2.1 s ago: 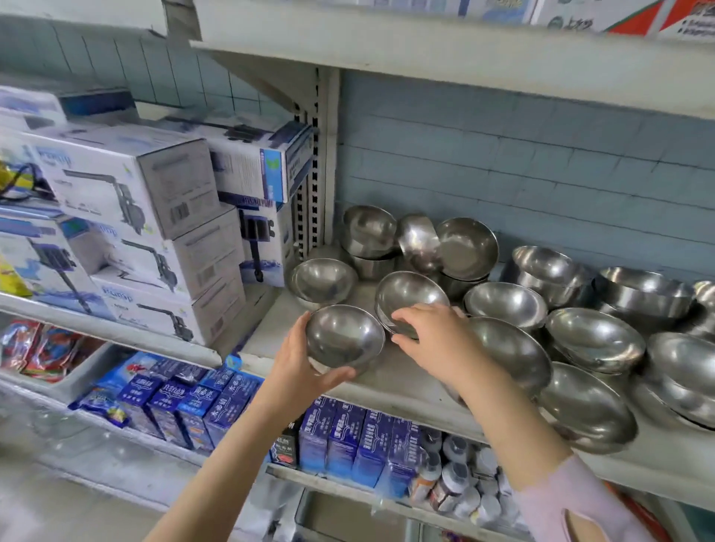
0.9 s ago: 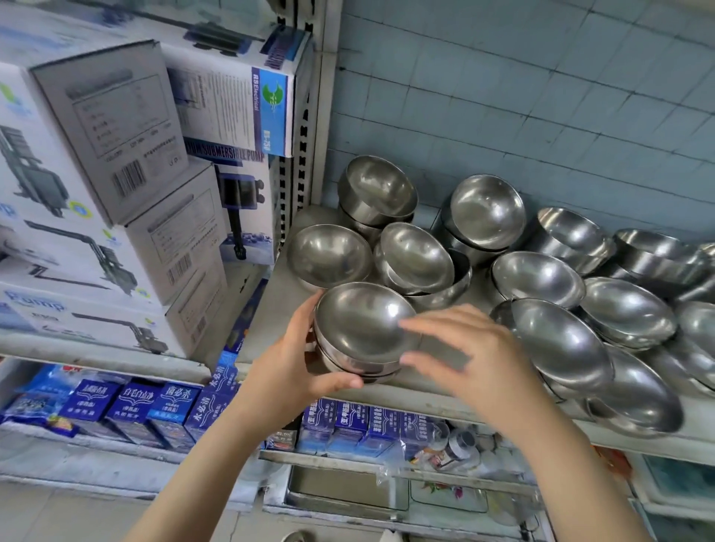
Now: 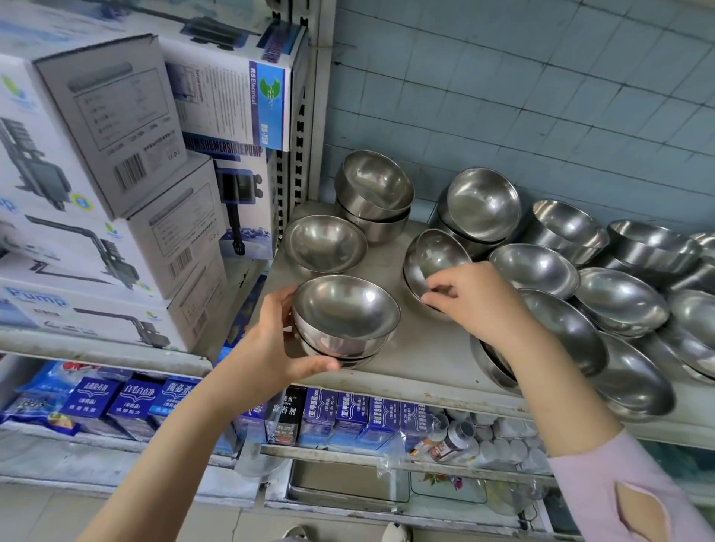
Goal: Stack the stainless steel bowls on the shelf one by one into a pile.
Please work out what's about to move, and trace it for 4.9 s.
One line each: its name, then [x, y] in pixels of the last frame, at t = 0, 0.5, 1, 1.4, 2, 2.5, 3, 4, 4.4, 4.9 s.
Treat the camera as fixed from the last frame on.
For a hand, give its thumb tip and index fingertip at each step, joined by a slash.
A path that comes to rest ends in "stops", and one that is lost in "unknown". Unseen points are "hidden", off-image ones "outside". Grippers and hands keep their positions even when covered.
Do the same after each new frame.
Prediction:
stainless steel bowl: [341, 358] [356, 360] [355, 355] [357, 357] [355, 359] [357, 359] [376, 360] [386, 352] stops
stainless steel bowl: [346, 315] [358, 312] [356, 343] [359, 347] [355, 349] [357, 349] [376, 348] [389, 343] stops
stainless steel bowl: [436, 262] [432, 247] [372, 297] [370, 299] [361, 299] [362, 300] [375, 312] [393, 332] stops
stainless steel bowl: [422, 302] [422, 302] [422, 302] [422, 302] [438, 277] [439, 276] [414, 256] [405, 285] stops
stainless steel bowl: [325, 245] [325, 245] [325, 245] [325, 245] [325, 245] [325, 245] [325, 245] [325, 245] [321, 246] [317, 226]
left hand: [339, 370]/[305, 288] [362, 366]/[318, 278] [370, 361]/[338, 277] [368, 362]/[335, 279] [354, 363]/[325, 279] [356, 364]/[327, 280] [378, 365]/[341, 281] [328, 320]/[280, 255] [340, 283]/[290, 224] [327, 263]/[297, 221]
right hand: [422, 297]/[437, 305] [444, 280]/[435, 267] [393, 336]/[382, 325] [389, 350]/[380, 314] [437, 319]/[432, 307] [445, 301]/[445, 302] [433, 290]/[436, 295] [408, 363]/[460, 296] [389, 355]/[431, 290] [391, 365]/[417, 312]

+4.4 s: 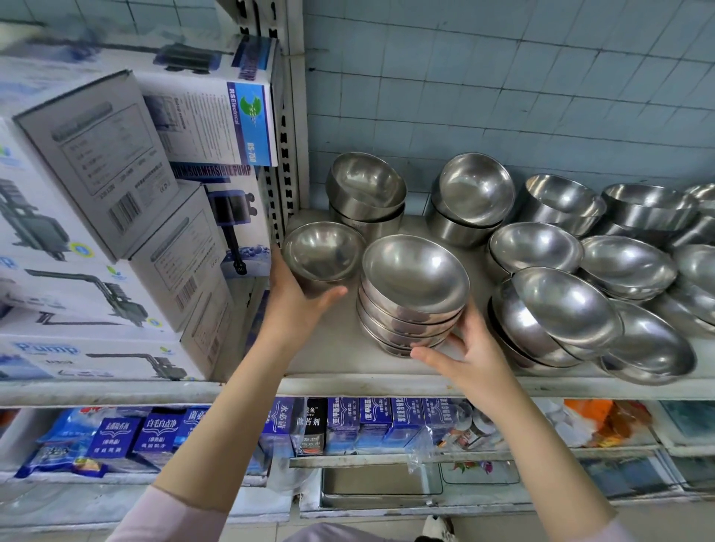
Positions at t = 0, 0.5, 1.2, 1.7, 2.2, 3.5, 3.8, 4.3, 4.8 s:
stainless steel bowl: [400, 349] [403, 348] [405, 350] [410, 350] [394, 347] [327, 343] stops
stainless steel bowl: [403, 339] [406, 339] [407, 340] [411, 341] [396, 338] [326, 333] stops
stainless steel bowl: [408, 327] [410, 328] [408, 331] [411, 330] [397, 327] [326, 319] stops
stainless steel bowl: [414, 279] [416, 278] [410, 318] [414, 319] [398, 314] [327, 305] stops
stainless steel bowl: [322, 254] [316, 235] [434, 261] [424, 267] [398, 264] [327, 259] stops
nested set of three steel bowls: [555, 317] [555, 317] [555, 317] [555, 317] [555, 317] [555, 317] [555, 317] [541, 312] [515, 305]
left hand: [347, 288]/[289, 237] [332, 271]/[296, 233] [428, 307]/[363, 219] [411, 312]/[361, 238] [385, 345]/[317, 263] [296, 363]/[292, 338] [472, 410]/[455, 336] [540, 365]/[498, 280] [524, 360]/[478, 292]
right hand: [408, 354]/[438, 282] [411, 363]/[428, 307] [414, 365]/[427, 299] [411, 360]/[430, 292] [403, 359]/[417, 295] [374, 353]/[412, 289] [571, 345]/[568, 296] [567, 362]/[562, 346] [559, 343]/[547, 333]

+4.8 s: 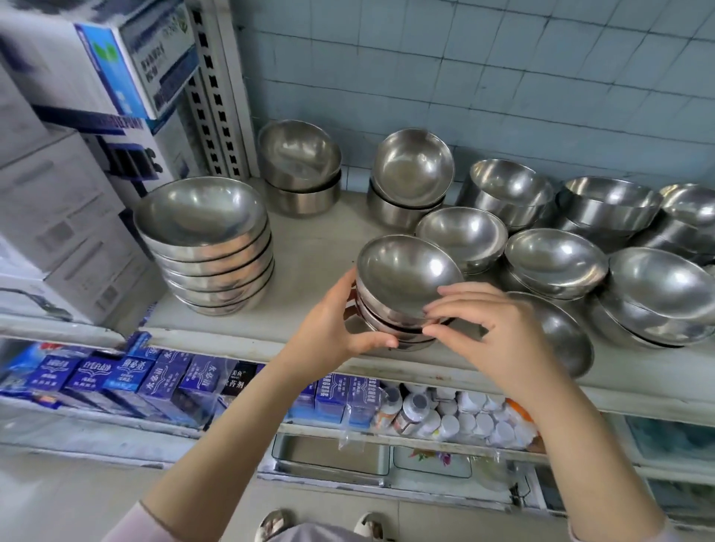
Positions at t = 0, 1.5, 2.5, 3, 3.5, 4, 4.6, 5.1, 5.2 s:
nested set of three steel bowls: [407, 288] [351, 263] [351, 299] stops
stainless steel bowl: [461, 235] [458, 234] [351, 242] [353, 242] [352, 242] [352, 241] [348, 269] [347, 277] [348, 277]
stainless steel bowl: hidden [432, 247] [432, 247] [432, 247] [452, 248] [465, 255] [337, 210] [342, 229] [344, 229]
left hand: [400, 344]/[377, 271] [351, 314]/[313, 247] [352, 311]/[314, 253] [349, 311]/[314, 252] [347, 313]/[312, 255] [351, 311]/[315, 255] [354, 309]/[310, 247] stops
right hand: [425, 329]/[422, 318] [455, 264]/[452, 262] [374, 275]/[370, 271] [392, 270]/[389, 237] [437, 293]/[435, 276] [464, 276]/[461, 274] [366, 259]/[366, 254] [363, 270]/[359, 265] [364, 271]/[362, 266]

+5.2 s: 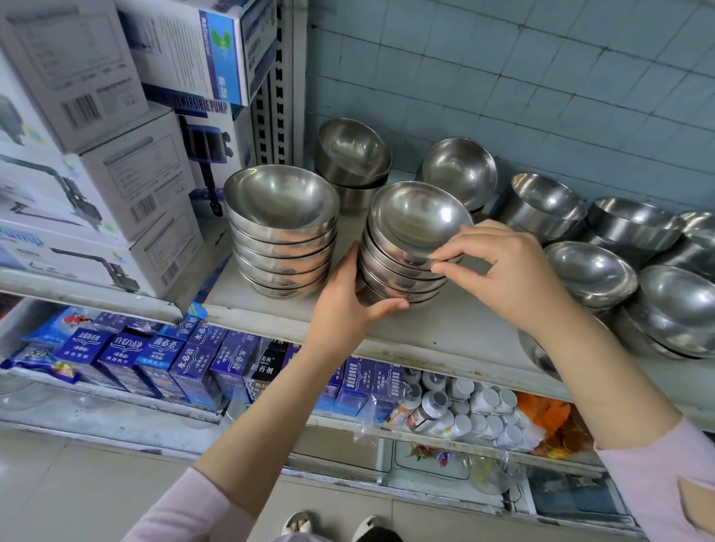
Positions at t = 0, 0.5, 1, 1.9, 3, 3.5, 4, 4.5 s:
stainless steel bowl: [538, 352] [538, 352] [576, 333] [535, 302] [515, 334] [525, 331] [521, 334] [504, 332]
stainless steel bowl: [590, 273] [590, 273] [590, 273] [599, 270] [516, 291] [508, 289] [510, 291] [501, 324]
stainless steel bowl: hidden hidden [625, 297] [625, 297] [625, 297] [604, 281] [612, 279] [540, 284]
left hand: [412, 301]/[363, 243] [394, 321]/[364, 292] [563, 380]/[508, 299] [513, 347]/[470, 282] [522, 344]/[465, 291] stops
right hand: [434, 265]/[431, 260] [507, 295]/[518, 255] [601, 350]/[601, 324] [605, 298]/[603, 288] [540, 334]/[529, 323] [574, 318]/[567, 299] [608, 299]/[608, 294] [556, 320]/[550, 319]

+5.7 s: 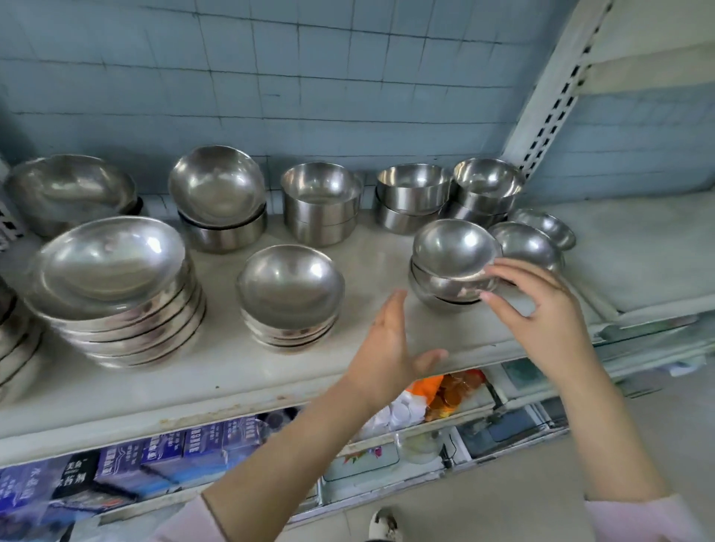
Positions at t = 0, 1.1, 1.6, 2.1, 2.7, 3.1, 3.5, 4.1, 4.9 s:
stainless steel bowl: [290, 289] [290, 289] [298, 317] [297, 325] stops
stainless steel bowl: [456, 254] [456, 232] [293, 265] [295, 274] [297, 272] [295, 272] [296, 274] [295, 274] [297, 310]
stainless steel bowl: [449, 287] [449, 287] [449, 287] [449, 287] [449, 287] [449, 287] [449, 287] [444, 260] [289, 259]
left hand: [448, 352]/[405, 285] [458, 334]/[415, 288] [319, 339]/[233, 314] [314, 341]/[241, 304] [310, 346]/[242, 306] [313, 344]/[241, 294] [318, 351]/[237, 294] [315, 348]/[234, 299] [311, 344]/[235, 297]
right hand: [483, 296]/[483, 267] [489, 257]/[489, 255] [331, 300]/[329, 292] [333, 313]/[327, 305] [328, 342]/[340, 271] [333, 329]/[331, 279] [340, 328]/[350, 265] [448, 272]/[445, 269] [314, 296]/[311, 293]

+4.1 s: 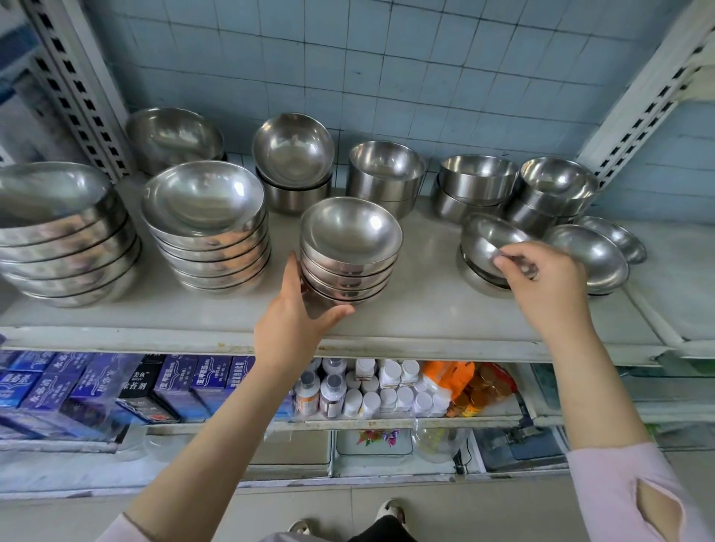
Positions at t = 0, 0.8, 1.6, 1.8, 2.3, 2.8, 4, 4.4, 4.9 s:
stainless steel bowl: [351, 235] [346, 270] stops
stainless steel bowl: [497, 246] [353, 215] stops
stainless steel bowl: [486, 280] [486, 280] [486, 280] [486, 280] [496, 266] [459, 267] [460, 297] [457, 297] [454, 299]
stainless steel bowl: [590, 255] [590, 255] [590, 255] [590, 255] [564, 262] [528, 233] [438, 263] [435, 264] [440, 291]
stainless steel bowl: [578, 287] [578, 287] [578, 287] [578, 287] [578, 287] [578, 287] [578, 287] [572, 274] [475, 239]
left hand: [358, 305]/[292, 251] [354, 302]/[294, 249] [372, 346]/[349, 316] [468, 336]/[436, 275] [497, 305]/[454, 254] [464, 307]/[413, 261] [463, 306]/[416, 262] [457, 308]/[415, 265] [463, 305]/[419, 260]
right hand: [498, 259]/[496, 256] [368, 253]/[365, 250] [489, 280]/[497, 253] [572, 292]/[581, 271] [582, 301]/[583, 288] [569, 279]/[569, 268] [537, 288]/[536, 245] [560, 309]/[561, 291] [482, 276]/[470, 269]

